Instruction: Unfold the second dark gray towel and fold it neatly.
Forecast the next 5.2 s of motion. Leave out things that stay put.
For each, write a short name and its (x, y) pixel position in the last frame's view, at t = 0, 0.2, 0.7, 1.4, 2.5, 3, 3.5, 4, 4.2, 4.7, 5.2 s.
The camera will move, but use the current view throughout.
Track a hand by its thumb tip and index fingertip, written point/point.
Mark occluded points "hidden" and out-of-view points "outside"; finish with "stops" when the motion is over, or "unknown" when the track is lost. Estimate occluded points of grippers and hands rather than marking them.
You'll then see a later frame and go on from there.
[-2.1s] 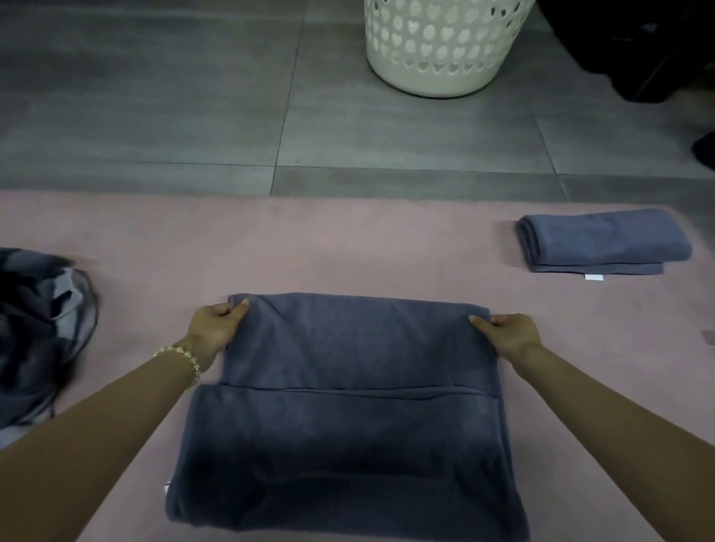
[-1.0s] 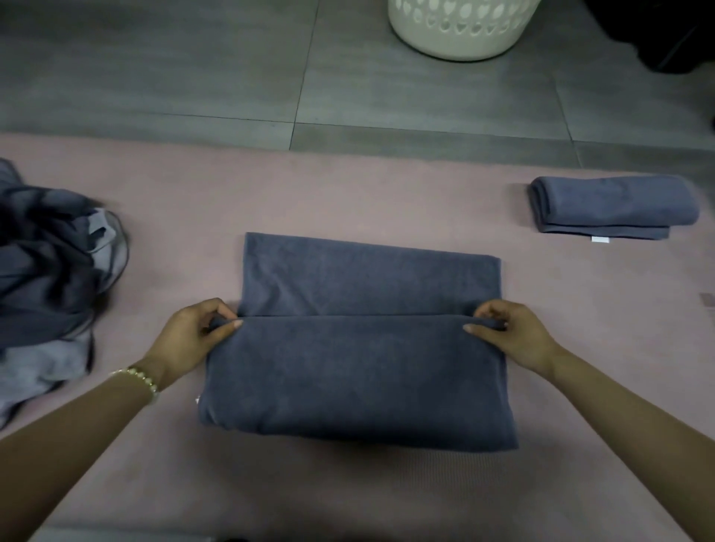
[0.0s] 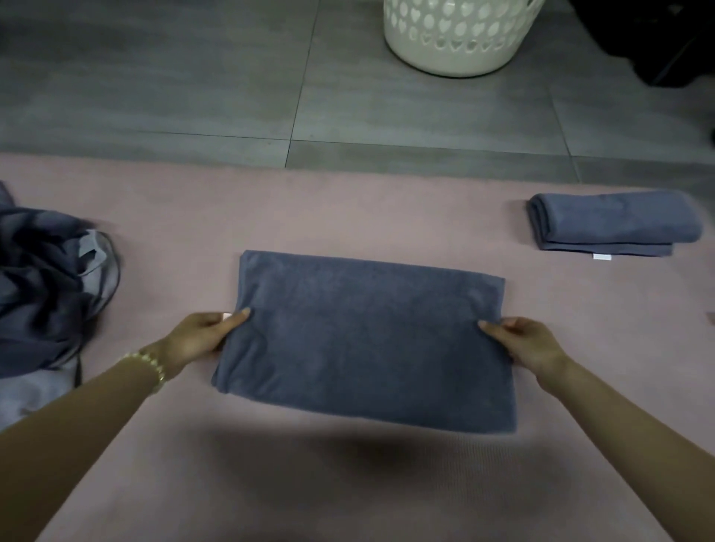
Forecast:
dark gray towel with white tag: (369, 341) (368, 340) (368, 343) (369, 349) (369, 346) (395, 347) (416, 347) (448, 352) (443, 353) (442, 363) (423, 314)
left hand: (251, 309)/(250, 329) (239, 343)/(244, 354) (228, 342)/(231, 359) (233, 354)/(217, 386) (231, 351)/(238, 358) (351, 315)/(368, 287) (375, 350)/(363, 299) (448, 337)/(430, 287) (451, 298)/(429, 263) (453, 320)/(453, 314) (434, 292)/(424, 293)
right hand: (477, 321)/(486, 337) (477, 369)/(485, 388) (499, 371)/(500, 390) (499, 360)/(504, 386) (406, 374)/(408, 336) (438, 319)/(411, 339) (417, 312)/(416, 320) (500, 342)/(500, 353) (497, 341)/(504, 355) (498, 358)/(504, 361) (469, 330)/(429, 345)

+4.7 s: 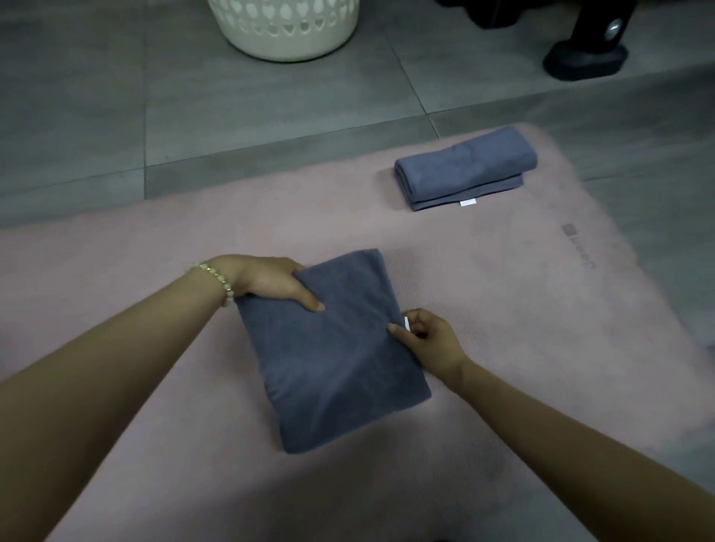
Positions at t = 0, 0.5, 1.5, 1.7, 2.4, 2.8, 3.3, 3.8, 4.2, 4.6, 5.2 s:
dark gray towel with white tag: (333, 350) (287, 312) (331, 342) (332, 339) (323, 364) (323, 350) (322, 362) (329, 363) (329, 367) (321, 368) (420, 301)
left hand: (324, 309)/(328, 302) (204, 312)/(250, 301) (299, 428)/(295, 361) (286, 436)/(296, 360) (227, 365)/(258, 368) (235, 343)/(243, 353) (229, 353)/(219, 324) (259, 356)/(262, 335) (244, 370)/(253, 394) (293, 363)/(292, 354) (365, 239)/(355, 232)
right hand: (388, 327)/(396, 327) (332, 316)/(305, 340) (340, 423)/(333, 360) (362, 408)/(354, 348) (359, 354)/(357, 353) (358, 326)/(374, 326) (342, 331)/(352, 306) (321, 350)/(332, 328) (318, 350)/(339, 337) (311, 361)/(316, 362) (436, 269)/(420, 272)

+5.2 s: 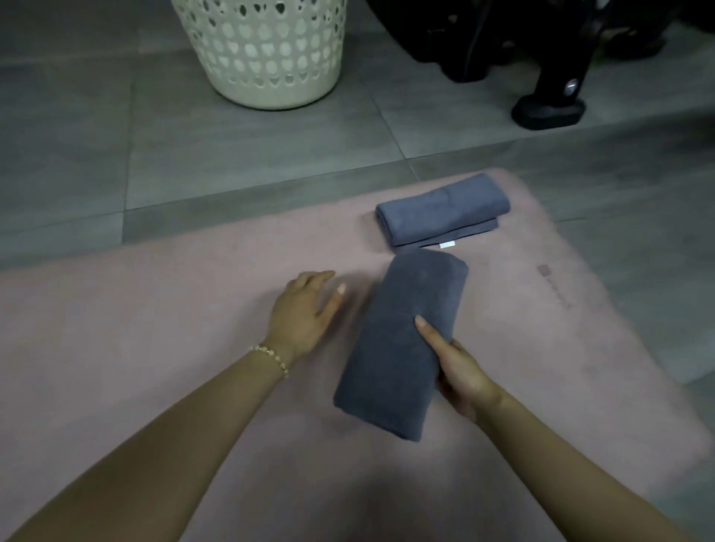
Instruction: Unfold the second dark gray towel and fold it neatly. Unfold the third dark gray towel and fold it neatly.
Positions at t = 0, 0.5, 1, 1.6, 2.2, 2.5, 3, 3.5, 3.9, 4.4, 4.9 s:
dark gray towel with white tag: (403, 341) (468, 256) (460, 267) (457, 263) stops
left hand: (344, 288)/(335, 278) (352, 320)/(343, 290) (352, 321)/(342, 292) (330, 318)/(312, 284) outside outside outside unknown
right hand: (415, 319)/(400, 320) (483, 240)/(467, 245) (462, 258)/(466, 269) (454, 266)/(484, 261) (97, 448)/(98, 387) (30, 531)/(40, 463) outside unknown

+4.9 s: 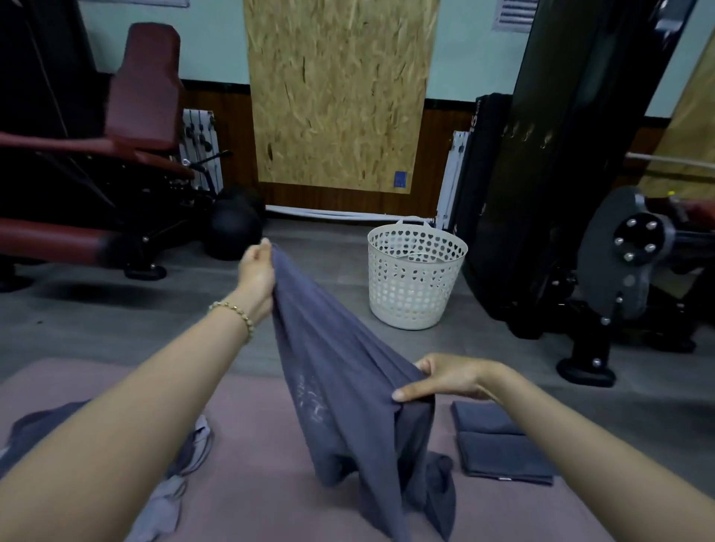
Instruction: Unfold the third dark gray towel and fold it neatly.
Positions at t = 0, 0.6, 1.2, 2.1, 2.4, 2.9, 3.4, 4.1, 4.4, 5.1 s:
dark gray towel with white logo: (360, 397) (378, 417) (347, 378) (322, 495) (313, 525) outside (356, 492) (437, 470) (457, 517) (403, 521)
left hand: (268, 235)/(278, 248) (365, 299)/(376, 311) (213, 213)/(231, 229) (296, 366)/(291, 381) (300, 428)/(296, 425) (355, 461)/(340, 465) (401, 415)/(407, 409) (466, 379)/(468, 374) (487, 424)/(478, 410) (372, 477)/(359, 460)
right hand: (394, 396)/(392, 397) (376, 336)/(374, 341) (442, 340)/(450, 344) (371, 393)/(369, 400) (372, 442)/(367, 437) (361, 497)/(365, 503) (395, 442)/(384, 446) (502, 493)/(496, 509) (536, 526)/outside outside

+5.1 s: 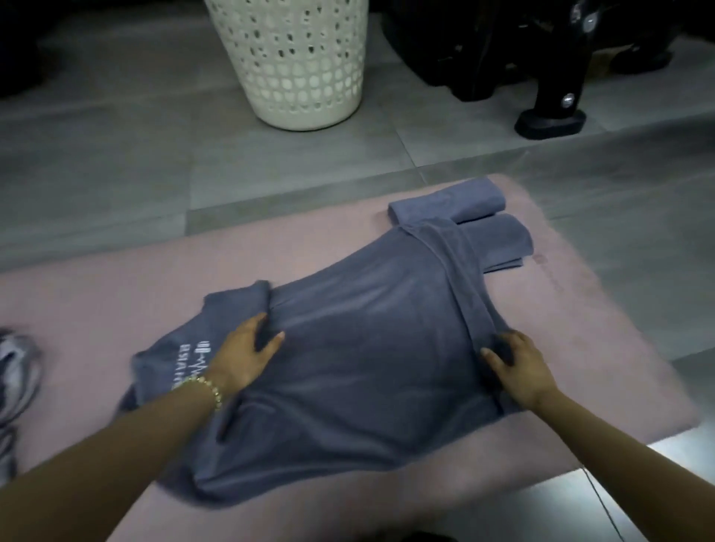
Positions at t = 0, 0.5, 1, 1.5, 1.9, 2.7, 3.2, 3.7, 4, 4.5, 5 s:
dark gray towel with white logo: (346, 363) (328, 367) (284, 360) (231, 377) (240, 383) (261, 371) (353, 352) (367, 344) (354, 350) (267, 370) (244, 376)
left hand: (282, 336)/(264, 319) (181, 386)/(175, 370) (126, 363)/(138, 378) (17, 470)/(18, 483) (11, 511)/outside (101, 342)/(120, 349) (353, 297)/(367, 311) (376, 318)/(386, 325) (339, 298)/(343, 324) (186, 315)/(208, 330) (171, 336)/(197, 336)
right hand: (482, 354)/(493, 341) (266, 340)/(281, 325) (210, 303)/(216, 313) (134, 392)/(134, 382) (187, 464)/(179, 451) (245, 385)/(245, 385) (467, 339)/(481, 331) (518, 382)/(528, 384) (456, 350)/(465, 316) (219, 387)/(228, 380) (172, 347)/(183, 340)

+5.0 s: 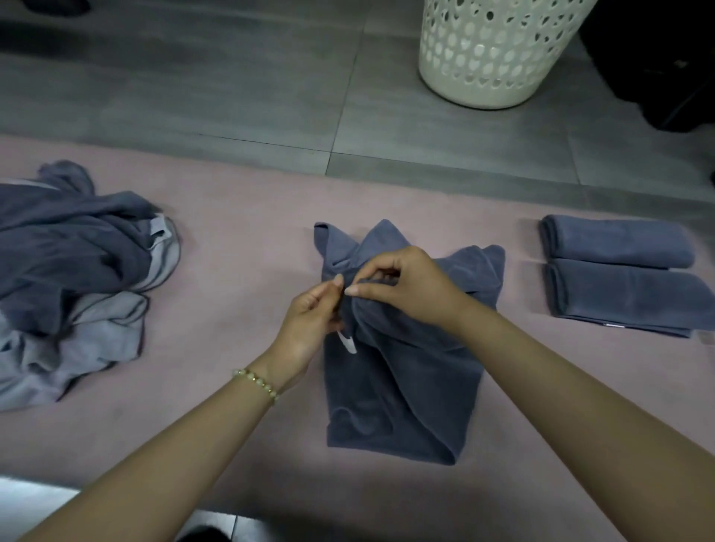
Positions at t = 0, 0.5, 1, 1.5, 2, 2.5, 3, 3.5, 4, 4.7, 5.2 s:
dark gray towel with white logo: (402, 346) (402, 348) (368, 337) (363, 343) (375, 337) (369, 343) (369, 340) (378, 335) (406, 304) hidden hidden
left hand: (340, 278)/(362, 287) (352, 277)/(360, 302) (248, 261)/(260, 281) (310, 297)/(308, 299) (365, 292)/(354, 293) (364, 329)/(353, 349) (352, 269)/(356, 278) (391, 259)/(406, 266) (402, 177)/(404, 184) unknown
right hand: (347, 291)/(354, 288) (350, 264)/(355, 279) (367, 336)/(385, 330) (414, 315)/(423, 303) (479, 276)/(488, 288) (429, 317)/(424, 312) (412, 292)/(411, 291) (396, 263)/(406, 258) (479, 200)/(487, 203) unknown

